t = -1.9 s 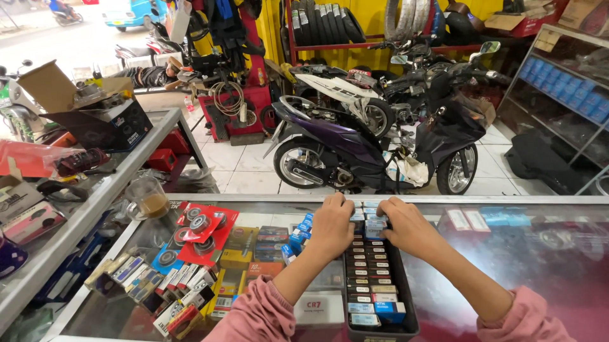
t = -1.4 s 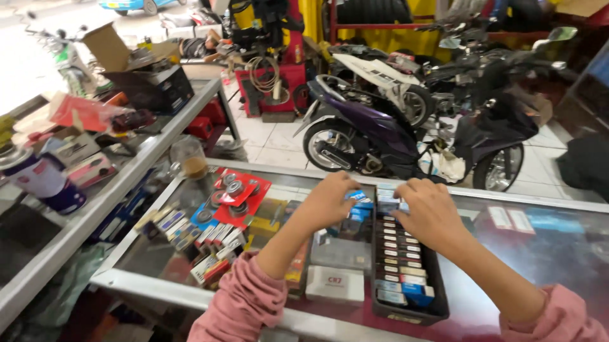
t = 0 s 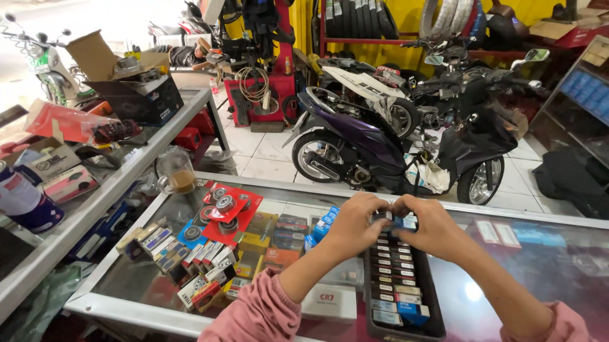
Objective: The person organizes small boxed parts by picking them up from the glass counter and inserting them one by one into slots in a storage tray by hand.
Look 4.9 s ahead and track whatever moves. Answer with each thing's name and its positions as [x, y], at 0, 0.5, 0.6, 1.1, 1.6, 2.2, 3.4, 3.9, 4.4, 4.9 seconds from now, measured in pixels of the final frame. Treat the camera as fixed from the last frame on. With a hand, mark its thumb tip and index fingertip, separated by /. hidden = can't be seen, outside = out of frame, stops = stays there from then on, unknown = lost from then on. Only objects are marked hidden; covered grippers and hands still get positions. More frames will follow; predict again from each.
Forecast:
small blue and white bearing box: [398, 222] [396, 222] [394, 222] [382, 221] [408, 230] [408, 230] [408, 230] [408, 230] hidden hidden
small blue and white bearing box: [310, 242] [310, 242] [310, 242] [312, 240] [313, 238] [387, 223] [386, 235] [386, 235] hidden hidden
small blue and white bearing box: [269, 289] [269, 289] [269, 289] [269, 289] [269, 289] [269, 289] [269, 289] [261, 285] [368, 250] [425, 226]
left hand: [385, 223]/[387, 210] [383, 227]/[381, 217] [382, 227]/[380, 218] [353, 226]/[366, 208] [305, 251]/[311, 233] [384, 228]/[388, 218] [277, 288]/[284, 270] [265, 298]/[263, 270] [352, 257]/[366, 237] [416, 235]/[423, 223]
right hand: [397, 233]/[396, 212] [395, 230]/[393, 217] [393, 229]/[391, 216] [380, 229]/[380, 218] [314, 253]/[325, 244] [399, 229]/[400, 223] [306, 292]/[297, 277] [273, 300]/[261, 274] [375, 257]/[371, 237] [426, 235]/[427, 218]

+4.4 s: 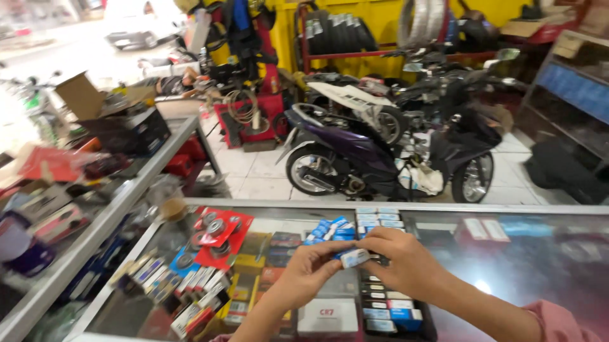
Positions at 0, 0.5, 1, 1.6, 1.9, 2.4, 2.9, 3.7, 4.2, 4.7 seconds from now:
small blue and white bearing box: [354, 257] [411, 227] [401, 223] [397, 236] stops
small blue NTN bearing box: hidden hidden hidden [315, 243] [323, 236] [382, 239] [379, 239] [379, 239] [409, 309] [408, 313]
left hand: [342, 265]/[353, 244] [404, 237]/[409, 225] [399, 238]/[401, 232] [309, 249]/[314, 238] [317, 244]/[320, 232] [376, 246]/[380, 234] [370, 245]/[373, 241] [370, 244]/[373, 232] [397, 318]/[395, 302] [393, 312]/[392, 301]
right hand: [364, 263]/[358, 244] [413, 235]/[413, 219] [410, 239]/[408, 230] [320, 253]/[318, 242] [330, 242]/[331, 234] [390, 245]/[388, 234] [386, 246]/[384, 237] [386, 246]/[388, 235] [424, 317]/[415, 301] [419, 318]/[413, 300]

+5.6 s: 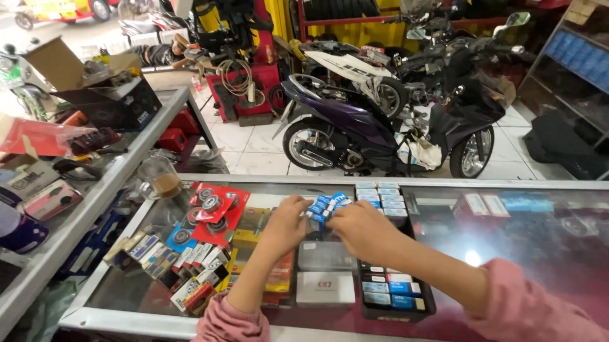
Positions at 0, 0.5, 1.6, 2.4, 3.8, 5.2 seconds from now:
small blue NTN bearing box: [317, 218] [309, 213] [361, 212] hidden hidden hidden
small blue NTN bearing box: hidden hidden [310, 212] [324, 211] [370, 215] hidden
left hand: [308, 217]/[314, 205] [305, 227]/[308, 216] [356, 227]/[361, 217] [327, 217]/[327, 208] [356, 220]/[359, 204] [361, 234]/[365, 224]
right hand: [342, 235]/[331, 231] [325, 231]/[319, 217] [373, 226]/[373, 220] [345, 218]/[341, 215] [383, 223]/[385, 216] [379, 236]/[375, 224]

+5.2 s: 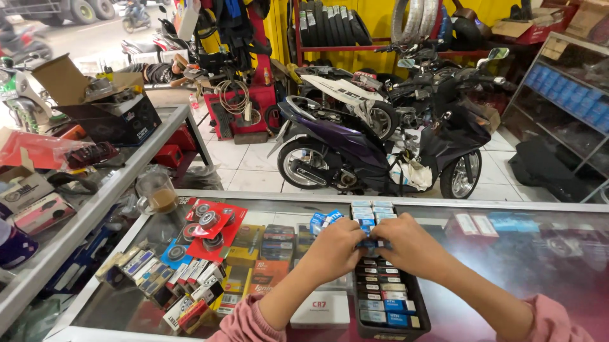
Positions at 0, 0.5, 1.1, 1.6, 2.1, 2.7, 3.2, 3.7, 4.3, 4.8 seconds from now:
small blue NTN bearing box: [333, 219] [333, 219] [321, 215] [350, 212] [396, 241] [388, 249] [388, 249] [388, 249] hidden hidden
left hand: [361, 251]/[364, 241] [356, 250]/[359, 244] [330, 233]/[329, 216] [347, 222]/[345, 209] [385, 253]/[387, 243] [363, 224]/[348, 203] [343, 202]/[343, 190] [337, 206]/[337, 187] [312, 232]/[314, 218] [324, 228]/[325, 216]
right hand: [378, 253]/[374, 241] [376, 253]/[374, 247] [340, 222]/[339, 214] [356, 220]/[360, 208] [400, 253]/[401, 244] [395, 233]/[399, 208] [406, 200]/[397, 194] [371, 205]/[376, 181] [325, 229]/[324, 223] [331, 228]/[334, 215]

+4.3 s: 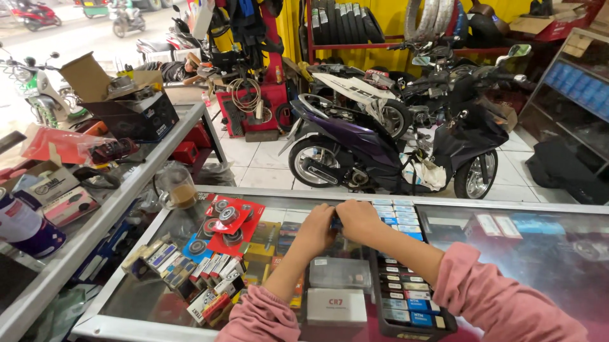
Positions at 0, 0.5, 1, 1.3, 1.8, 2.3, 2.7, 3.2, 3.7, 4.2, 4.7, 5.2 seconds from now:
small blue NTN bearing box: [336, 222] [348, 218] [396, 257] [396, 253] [390, 251] [392, 252] [392, 252] [392, 252] hidden hidden hidden hidden
small blue NTN bearing box: hidden hidden [348, 217] [348, 217] [348, 217] [345, 217] [343, 215] [394, 225] [418, 240] [411, 237] [412, 254] [412, 254]
small blue NTN bearing box: hidden hidden [362, 215] [362, 215] [362, 215] [362, 215] [362, 215] [362, 215] [362, 215] [362, 215] [351, 213] [351, 201]
left hand: [334, 230]/[336, 215] [350, 226]/[351, 213] [388, 266]/[389, 255] [383, 262]/[390, 249] [382, 256]/[388, 247] [335, 221]/[343, 204] [342, 221]/[343, 213] [391, 237]/[392, 220] [412, 257]/[417, 248] [408, 253]/[414, 241] [356, 227]/[345, 207] [345, 213]/[346, 198]
right hand: [347, 227]/[346, 220] [357, 225]/[360, 213] [403, 268]/[400, 251] [401, 265]/[397, 247] [403, 257]/[399, 253] [357, 212]/[356, 207] [352, 213]/[353, 212] [404, 237]/[404, 222] [428, 262]/[427, 248] [429, 258]/[426, 247] [359, 213]/[355, 203] [358, 208]/[360, 191]

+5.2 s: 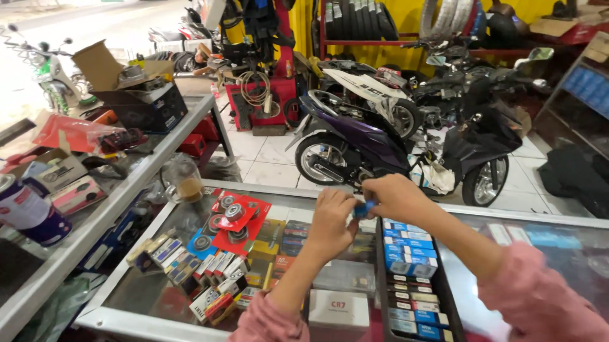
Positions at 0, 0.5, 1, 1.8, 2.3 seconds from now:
small blue NTN bearing box: [363, 209] [350, 251] [366, 235] [407, 263] [397, 269]
left hand: [356, 221]/[358, 206] [345, 269]/[353, 241] [373, 248]/[371, 216] [401, 277]/[401, 271] [367, 262]/[361, 251]
right hand: [369, 217]/[372, 199] [396, 245]/[401, 237] [365, 233]/[363, 218] [410, 276]/[414, 271] [452, 287]/[438, 273]

